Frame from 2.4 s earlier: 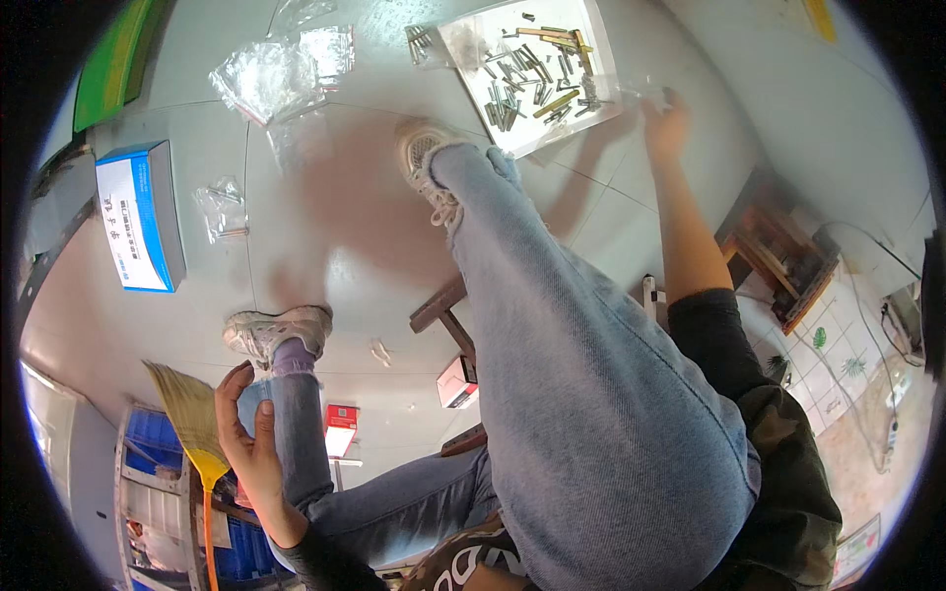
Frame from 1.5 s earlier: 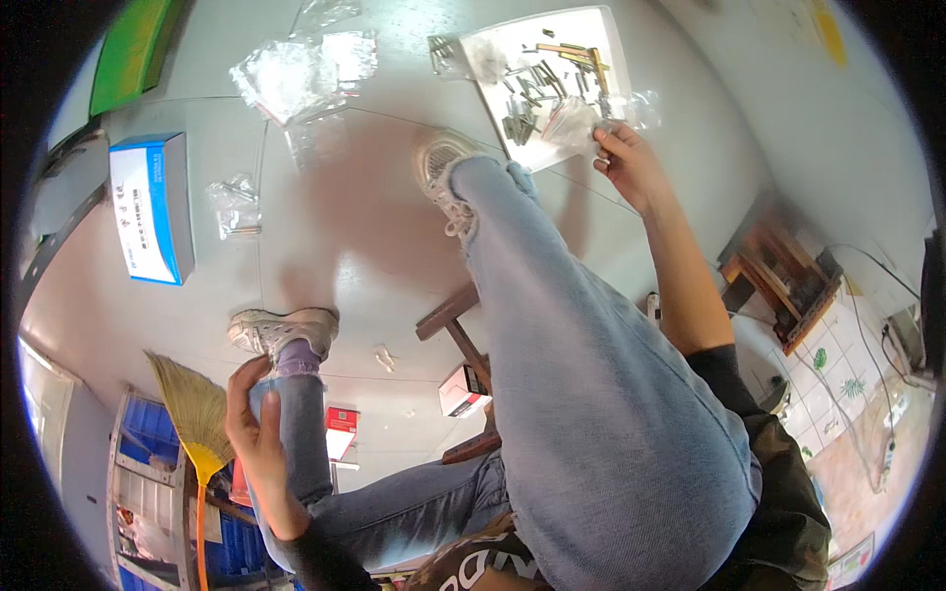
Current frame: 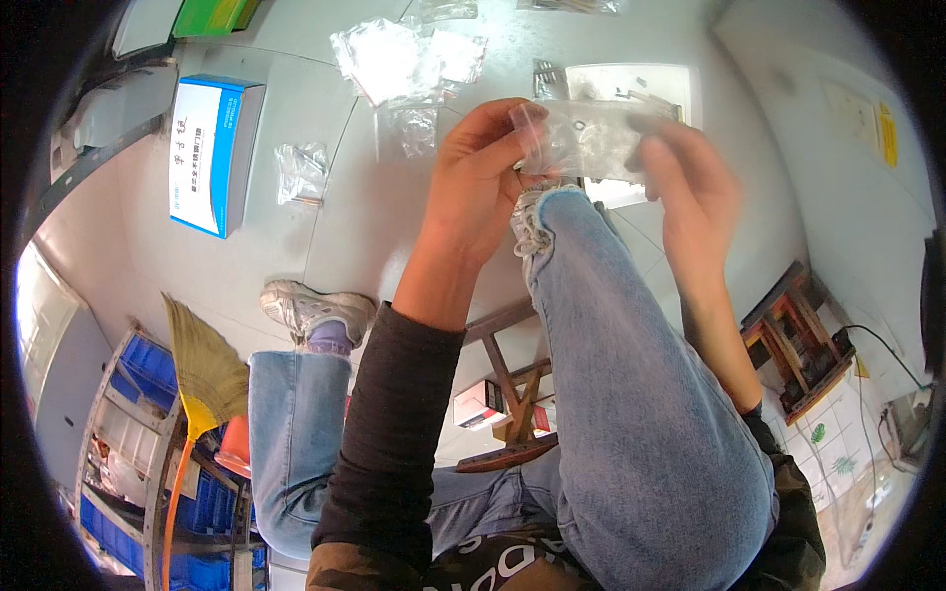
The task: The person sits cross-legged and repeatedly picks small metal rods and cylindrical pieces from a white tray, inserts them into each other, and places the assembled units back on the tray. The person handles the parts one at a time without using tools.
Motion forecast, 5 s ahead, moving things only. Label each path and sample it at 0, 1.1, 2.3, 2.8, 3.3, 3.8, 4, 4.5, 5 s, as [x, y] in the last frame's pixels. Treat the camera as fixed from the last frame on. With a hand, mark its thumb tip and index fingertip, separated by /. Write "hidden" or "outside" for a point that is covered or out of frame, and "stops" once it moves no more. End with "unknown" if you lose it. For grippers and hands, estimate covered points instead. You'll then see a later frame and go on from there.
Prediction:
clear zip bag: [585, 140] [475, 124] stops
long silver screw: hidden hidden hidden hidden hidden hidden [670, 134] [640, 139] [544, 168]
left hand: [528, 129]/[536, 109] [417, 237]/[422, 201] [437, 215]/[444, 182] [436, 202]/[443, 180] [433, 199]/[446, 184] [431, 199]/[446, 184] [437, 197]/[451, 181] [442, 195]/[458, 183] [524, 200]/[517, 175]
right hand: [642, 142]/[637, 127] [517, 134]/[522, 124] [643, 146]/[647, 144] [653, 153]/[657, 152] [664, 155]/[667, 156] [661, 140]/[668, 139] [656, 135]/[664, 135] [646, 133]/[643, 135] [563, 154]/[548, 144]

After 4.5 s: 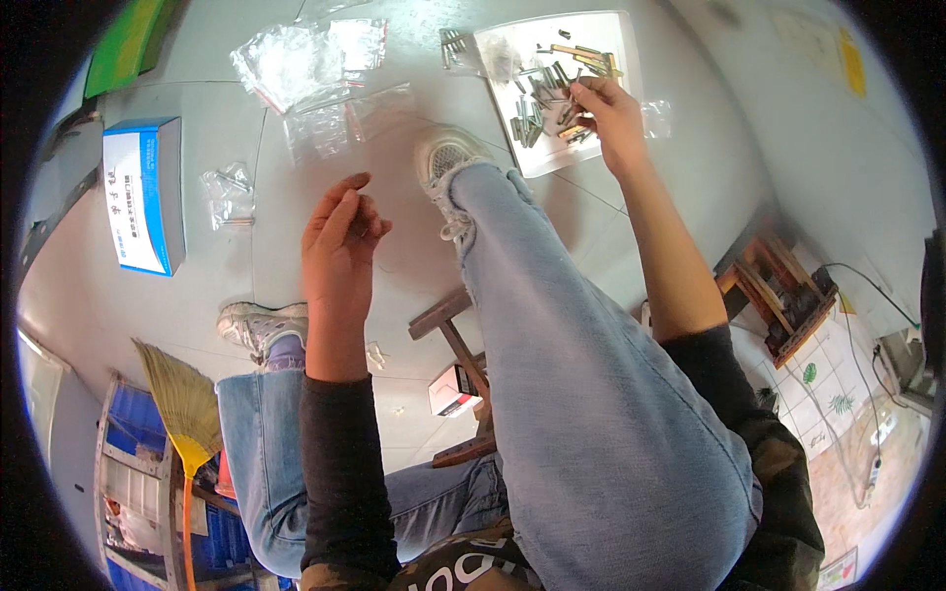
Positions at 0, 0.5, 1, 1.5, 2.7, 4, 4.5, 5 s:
long silver screw: [569, 93] [425, 147] [426, 180] [382, 174] [394, 76] [409, 66] [413, 67] [426, 69]
silver threaded sleeve: hidden hidden hidden hidden [495, 105] [461, 101] [476, 95] [486, 93]
left hand: [350, 193]/[367, 177] [408, 188]/[400, 161] [414, 192]/[417, 190] [382, 190]/[390, 187] [384, 80]/[430, 74] [400, 68]/[440, 59] [393, 70]/[436, 58] [405, 69]/[451, 53]
right hand: [575, 86]/[573, 89] [442, 126]/[426, 118] [441, 167]/[430, 156] [576, 102]/[578, 97] [513, 109]/[507, 91] [463, 113]/[461, 93] [498, 97]/[475, 79] [507, 94]/[483, 72]

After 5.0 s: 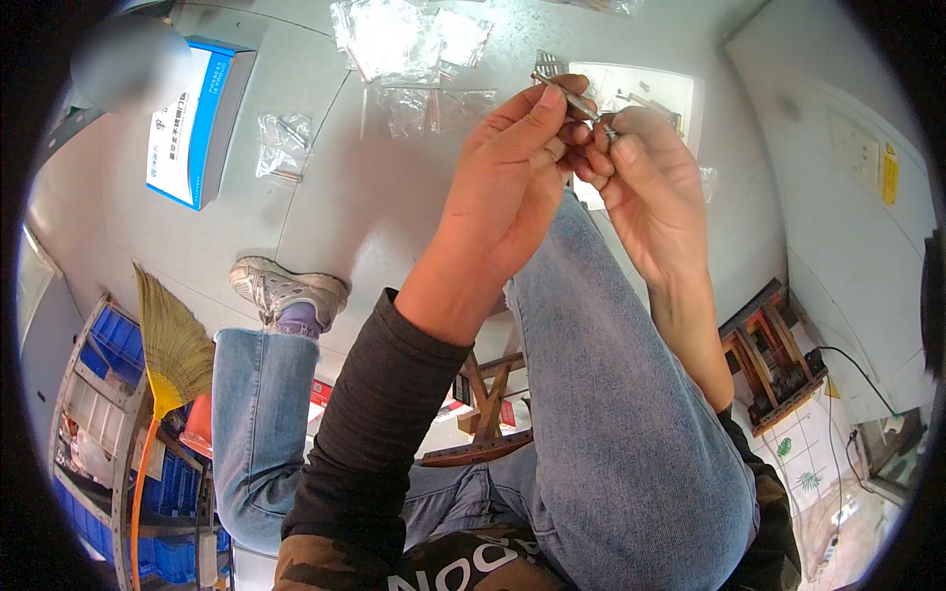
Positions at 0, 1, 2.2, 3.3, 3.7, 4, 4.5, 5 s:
long silver screw: [563, 93] [558, 100] [534, 174] [526, 178] [547, 174] [558, 167] stops
silver threaded sleeve: [609, 133] [609, 142] [567, 168] [558, 174] [573, 169] [580, 164] stops
left hand: [546, 86]/[585, 86] [551, 96]/[571, 95] [526, 173]/[517, 176] [521, 171]/[515, 182] [533, 162]/[526, 175] [538, 149]/[536, 175] [539, 171]/[533, 167] [538, 162]/[528, 173]
right hand: [628, 140]/[611, 114] [631, 147]/[619, 129] [574, 161]/[572, 178] [564, 172]/[564, 178] [577, 168]/[575, 171] [586, 162]/[579, 168] stops

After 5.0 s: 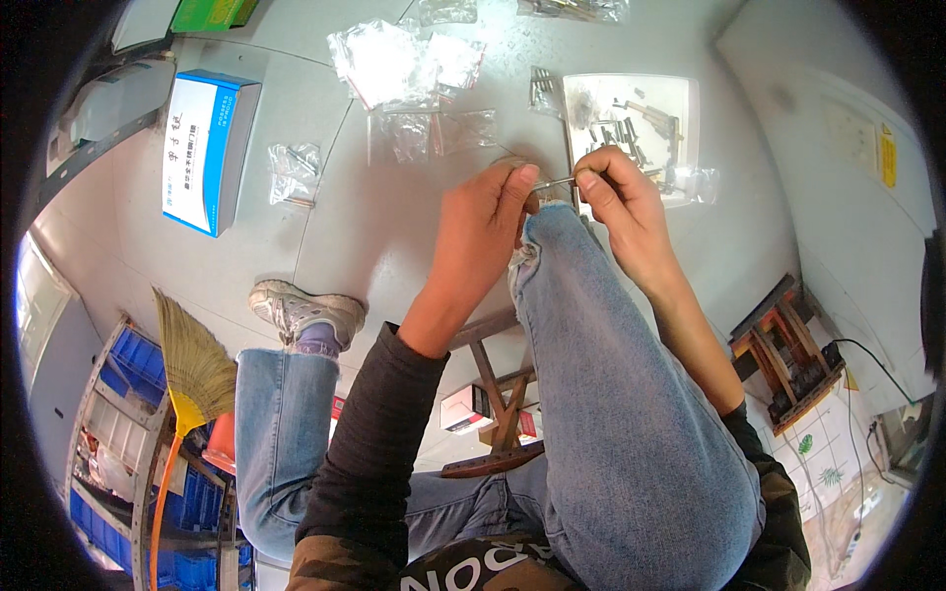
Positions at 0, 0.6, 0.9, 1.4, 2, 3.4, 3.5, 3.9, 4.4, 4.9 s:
long silver screw: [550, 183] [556, 179] [554, 179] [550, 178] [548, 175] [544, 174] [552, 173] [557, 171] [578, 165] [547, 191]
silver threaded sleeve: [576, 177] [581, 173] [581, 174] [578, 173] [577, 169] [586, 166] [585, 166] [587, 166] [597, 163] hidden
left hand: [536, 181]/[528, 191] [530, 159]/[531, 185] [531, 167]/[529, 185] [538, 183]/[531, 189] [535, 181]/[522, 182] [540, 160]/[532, 182] [539, 173]/[530, 190] [539, 174]/[529, 182] [517, 157]/[514, 190] [505, 111]/[535, 132]
right hand: [583, 176]/[579, 182] [589, 170]/[584, 177] [589, 171]/[584, 177] [588, 169]/[580, 177] [587, 165]/[581, 171] [596, 163]/[588, 171] [596, 163]/[588, 171] [596, 163]/[588, 169] [605, 162]/[597, 168] [554, 198]/[555, 172]

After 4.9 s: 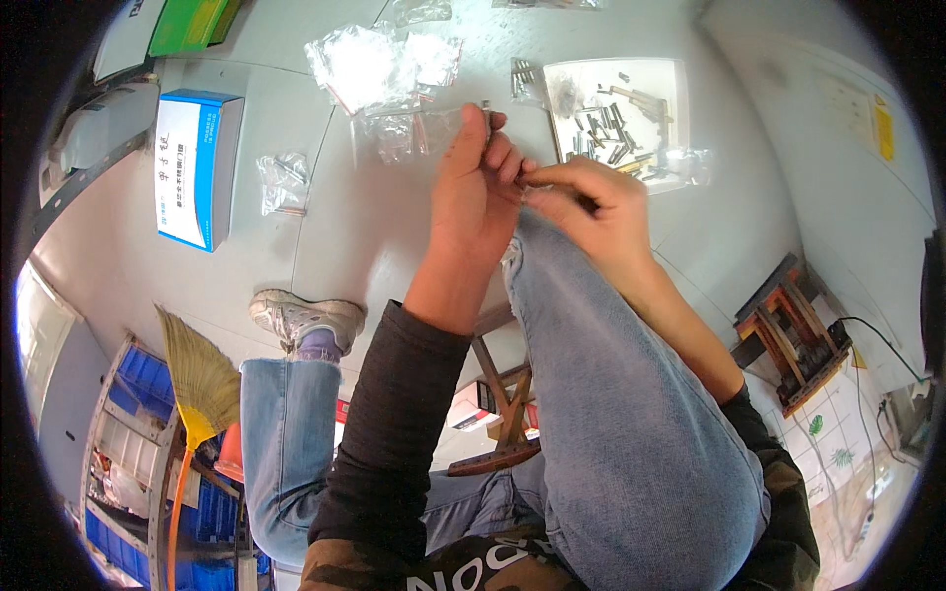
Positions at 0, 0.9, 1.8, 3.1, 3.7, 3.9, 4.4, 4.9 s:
small bag of screws: [526, 81] [526, 81] [505, 167] [509, 186] [510, 189] [511, 184] [486, 175] [480, 152]
left hand: [480, 106]/[512, 124] [505, 145]/[517, 149] [506, 167]/[495, 168] [515, 199]/[503, 195] [512, 204]/[506, 204] [510, 207]/[503, 193] [462, 179]/[454, 173] [468, 172]/[460, 158]
right hand: [537, 190]/[536, 164] [585, 98]/[585, 92] [513, 150]/[517, 160] [514, 182]/[521, 187] [529, 187]/[539, 191] [526, 189]/[524, 189] [522, 173]/[516, 176] [502, 168]/[505, 138]

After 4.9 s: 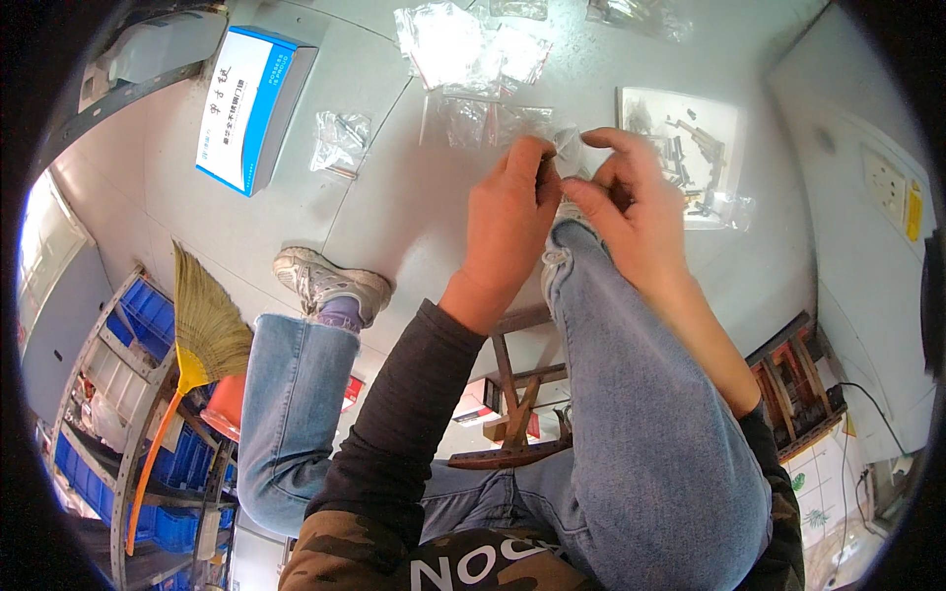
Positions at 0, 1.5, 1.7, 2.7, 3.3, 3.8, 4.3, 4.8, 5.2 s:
short metal cylinder: hidden hidden hidden [676, 155] [361, 410] [398, 483] [404, 514] [405, 568] [404, 588]
small flanged metal sleeve: hidden hidden hidden hidden hidden [456, 439] [459, 460] outside [482, 584]
left hand: [547, 172]/[543, 156] [513, 166]/[520, 144] [498, 164]/[524, 145] [520, 174]/[536, 160] [359, 496]/[361, 317] [387, 489]/[398, 475] [396, 521]/[406, 508] [399, 578]/[406, 560] outside/[423, 588]
right hand: [587, 175]/[594, 148] [709, 59]/[705, 57] [705, 155]/[700, 154] [660, 156]/[668, 159] [401, 456]/[358, 358] [444, 436]/[444, 436] [451, 464]/[422, 453] outside outside/[454, 583]

